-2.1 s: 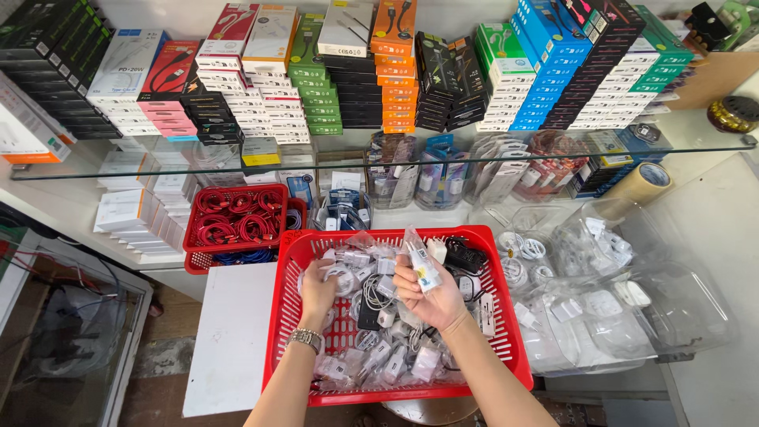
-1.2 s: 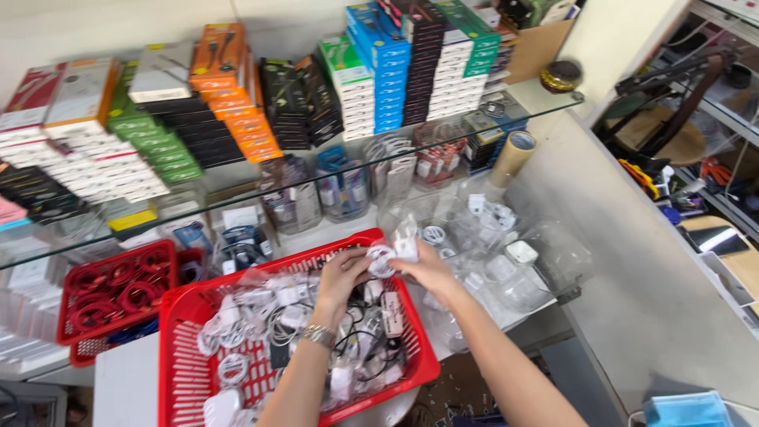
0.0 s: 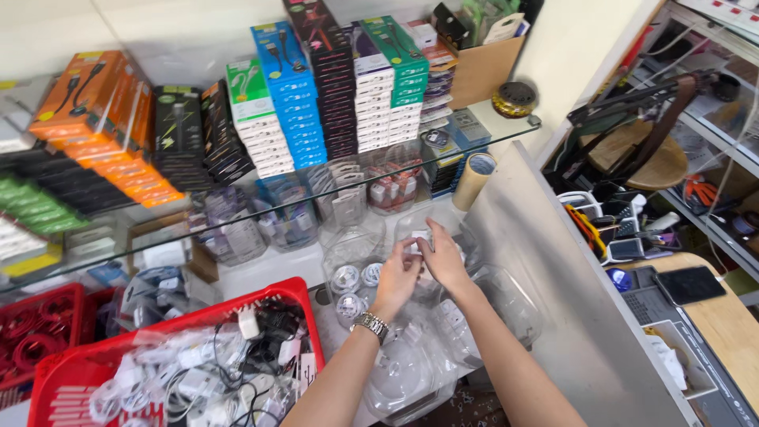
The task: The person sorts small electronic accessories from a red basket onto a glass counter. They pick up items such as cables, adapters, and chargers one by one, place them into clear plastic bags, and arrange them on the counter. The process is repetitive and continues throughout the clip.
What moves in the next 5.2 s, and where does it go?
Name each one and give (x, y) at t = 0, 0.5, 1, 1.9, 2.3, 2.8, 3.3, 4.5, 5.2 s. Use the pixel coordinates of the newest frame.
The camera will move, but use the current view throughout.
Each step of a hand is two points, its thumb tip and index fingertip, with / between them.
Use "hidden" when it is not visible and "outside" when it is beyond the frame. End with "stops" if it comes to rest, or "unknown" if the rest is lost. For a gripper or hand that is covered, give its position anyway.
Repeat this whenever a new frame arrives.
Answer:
coiled white cable: hidden hidden hidden (200, 370) (164, 356) (183, 342) (153, 364) (378, 264) hidden
coiled white cable: hidden hidden hidden hidden hidden (136, 377) (117, 363) (343, 281) hidden
left hand: (417, 257)/(414, 241) (282, 283)/(285, 270) (171, 355)/(175, 347) (175, 377)/(170, 366) (141, 366)/(147, 354) (174, 379)/(157, 380) (109, 379)/(119, 353) (351, 284)/(343, 265) (336, 276)/(343, 269)
right hand: (419, 239)/(430, 220) (301, 281)/(299, 274) (216, 370)/(215, 357) (193, 383)/(198, 364) (164, 360)/(165, 347) (189, 352)/(188, 335) (160, 365)/(152, 364) (381, 270)/(387, 255) (354, 265)/(356, 253)

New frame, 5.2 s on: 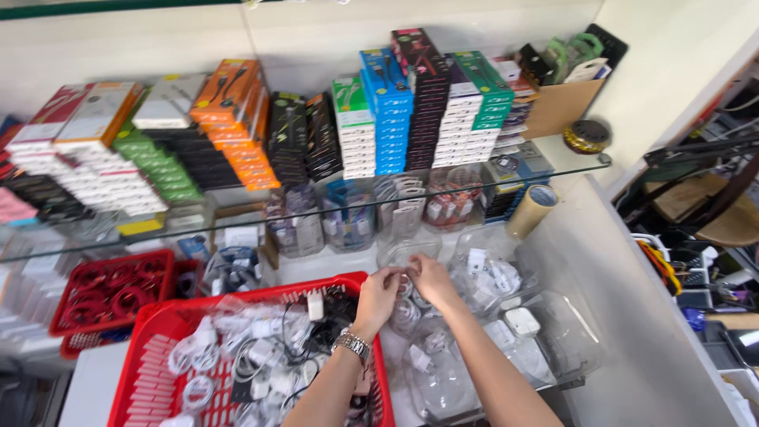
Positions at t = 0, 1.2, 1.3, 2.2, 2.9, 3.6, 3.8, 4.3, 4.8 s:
coiled white cable: (198, 391) hidden hidden (264, 346) (255, 333) (328, 313) (373, 309) (449, 287) hidden
coiled white cable: (204, 357) (204, 357) (204, 357) (212, 332) (216, 341) (276, 319) (321, 307) (426, 292) hidden
left hand: (399, 274)/(404, 270) (215, 386)/(213, 364) (215, 385)/(212, 358) (219, 353)/(218, 335) (209, 339)/(219, 331) (277, 322)/(279, 310) (320, 306)/(321, 298) (421, 279)/(422, 274) (413, 278)/(413, 274)
right hand: (410, 269)/(412, 258) (234, 368)/(238, 355) (236, 370)/(239, 358) (265, 351)/(271, 346) (255, 334)/(254, 327) (326, 319)/(330, 304) (375, 319)/(377, 304) (453, 287)/(457, 275) (426, 285)/(427, 273)

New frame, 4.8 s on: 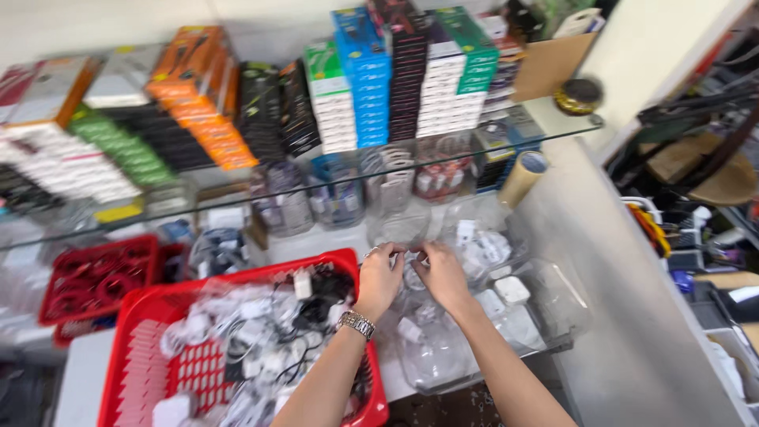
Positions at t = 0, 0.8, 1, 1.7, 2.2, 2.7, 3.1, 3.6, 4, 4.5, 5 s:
white charger in clear bag: hidden hidden hidden (211, 322) (192, 327) (208, 314) (256, 302) (248, 280) (238, 292) (328, 272) (457, 226)
white charger in clear bag: hidden hidden hidden hidden hidden hidden (295, 292) (294, 283) (277, 276) (356, 269) (493, 232)
left hand: (402, 257)/(401, 253) (230, 327)/(236, 330) (243, 328)/(251, 327) (187, 315)/(203, 313) (177, 334)/(185, 310) (199, 319)/(201, 301) (255, 309)/(253, 290) (241, 289)/(252, 283) (221, 306)/(246, 282) (313, 284)/(327, 260) (458, 237)/(454, 226)
right hand: (414, 264)/(415, 252) (262, 352)/(257, 315) (254, 361)/(256, 312) (208, 345)/(214, 314) (208, 346)/(210, 320) (239, 355)/(248, 330) (287, 304)/(296, 291) (288, 286)/(290, 272) (269, 296)/(275, 267) (339, 281)/(347, 265) (474, 247)/(494, 236)

